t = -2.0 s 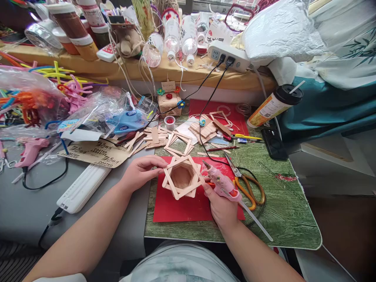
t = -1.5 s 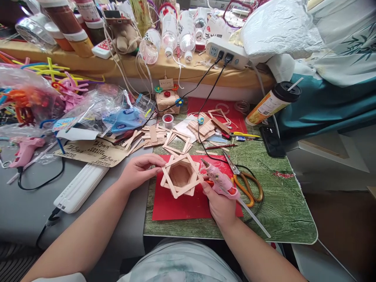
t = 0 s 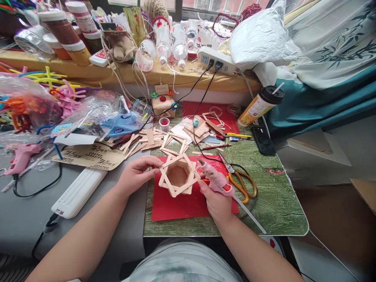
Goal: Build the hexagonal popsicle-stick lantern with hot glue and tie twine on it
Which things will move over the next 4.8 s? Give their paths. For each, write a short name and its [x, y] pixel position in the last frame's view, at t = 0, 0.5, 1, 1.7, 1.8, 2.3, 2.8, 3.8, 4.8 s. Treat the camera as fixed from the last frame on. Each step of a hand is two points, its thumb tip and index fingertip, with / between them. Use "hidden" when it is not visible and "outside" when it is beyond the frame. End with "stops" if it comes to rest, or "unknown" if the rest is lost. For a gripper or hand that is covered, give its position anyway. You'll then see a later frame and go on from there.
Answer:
square popsicle-stick frame: [180, 174] [179, 174] [179, 173] [180, 173] [180, 172] [181, 173] [175, 167] stops
pink hot glue gun with long glue stick: [217, 179] [217, 179] [224, 182] [235, 187] [235, 187] [233, 202] [229, 198] [222, 200] [224, 200]
left hand: [160, 171]/[161, 166] [159, 171]/[161, 167] [154, 169]/[155, 162] [174, 199]/[183, 193] [174, 199]/[183, 193] [175, 196]/[182, 191] [171, 188]/[177, 184] stops

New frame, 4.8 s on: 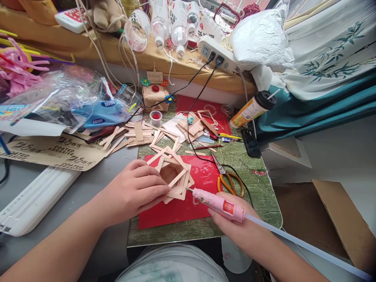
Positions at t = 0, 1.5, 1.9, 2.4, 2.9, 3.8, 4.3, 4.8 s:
square popsicle-stick frame: [167, 169] [154, 163] [155, 167] [154, 168] [155, 167] [154, 161] [162, 162] [164, 162]
pink hot glue gun with long glue stick: [220, 205] [168, 170] [166, 171] [164, 172] [164, 172] [237, 157] [247, 160] [255, 162]
left hand: [163, 195]/[172, 192] [143, 176]/[151, 172] [145, 181]/[153, 178] [145, 180]/[152, 178] [145, 180]/[153, 179] [139, 177]/[146, 172] [158, 197]/[169, 194] [162, 193]/[172, 192]
right hand: [208, 208]/[209, 214] [177, 177]/[170, 168] [175, 179]/[165, 169] [177, 182]/[160, 168] [175, 181]/[160, 168] [225, 161]/[225, 146] unknown

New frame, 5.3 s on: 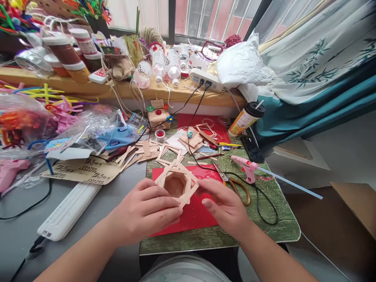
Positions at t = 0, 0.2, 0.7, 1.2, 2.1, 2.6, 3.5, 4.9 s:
left hand: [176, 215]/[183, 212] [173, 215]/[180, 210] [155, 187]/[156, 176] [153, 184]/[151, 176] [157, 180]/[159, 176] [158, 181]/[160, 177] stops
right hand: [202, 203]/[197, 184] [197, 186]/[195, 181] [194, 187]/[196, 181] [194, 192]/[191, 176] [194, 191]/[194, 181] [196, 191]/[196, 181] [194, 189]/[194, 181] [195, 191]/[193, 184]

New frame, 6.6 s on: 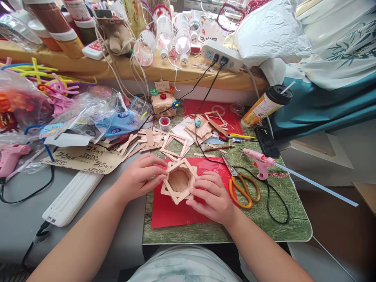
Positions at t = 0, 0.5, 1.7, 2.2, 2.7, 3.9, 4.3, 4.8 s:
left hand: [163, 177]/[168, 175] [163, 177]/[167, 176] [161, 164]/[175, 157] [163, 166]/[172, 158] [166, 171]/[172, 158] [173, 174]/[174, 159] [163, 164]/[173, 158] [167, 168]/[174, 160]
right hand: [189, 201]/[188, 193] [188, 202]/[188, 193] [206, 180]/[202, 158] [196, 174]/[193, 160] [190, 182]/[191, 165] [176, 201]/[189, 167] [175, 201]/[189, 167] [185, 190]/[189, 165]

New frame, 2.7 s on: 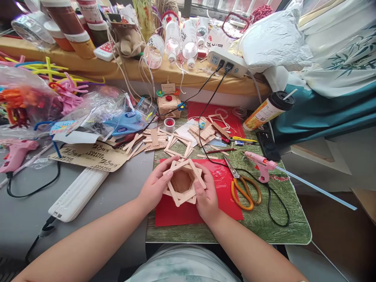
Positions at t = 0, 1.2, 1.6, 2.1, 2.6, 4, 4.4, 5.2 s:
right hand: [195, 181]/[196, 165] [181, 200]/[194, 167] [180, 200]/[194, 167] [191, 189]/[194, 165] stops

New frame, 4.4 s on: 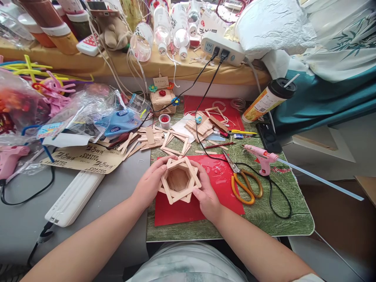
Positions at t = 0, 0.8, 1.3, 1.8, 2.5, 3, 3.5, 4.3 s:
hexagonal popsicle-stick lantern: [179, 180] [179, 180] [177, 180] [178, 181] [184, 184] [186, 171] [183, 173] [183, 187]
square popsicle-stick frame: [179, 179] [179, 179] [177, 179] [178, 178] [185, 178] [186, 165] [182, 166] [183, 182]
left hand: [169, 164]/[175, 158] [167, 163]/[174, 155] [162, 160]/[169, 156] [164, 158]/[160, 169] [162, 163]/[164, 169] [160, 151]/[166, 155] [185, 193]/[165, 164] [162, 201]/[157, 177]
right hand: [191, 187]/[191, 163] [190, 187]/[194, 159] [194, 177]/[189, 160] [190, 187]/[193, 168] [205, 179]/[207, 174] [212, 163]/[206, 163] [213, 168]/[199, 158] [223, 202]/[216, 193]

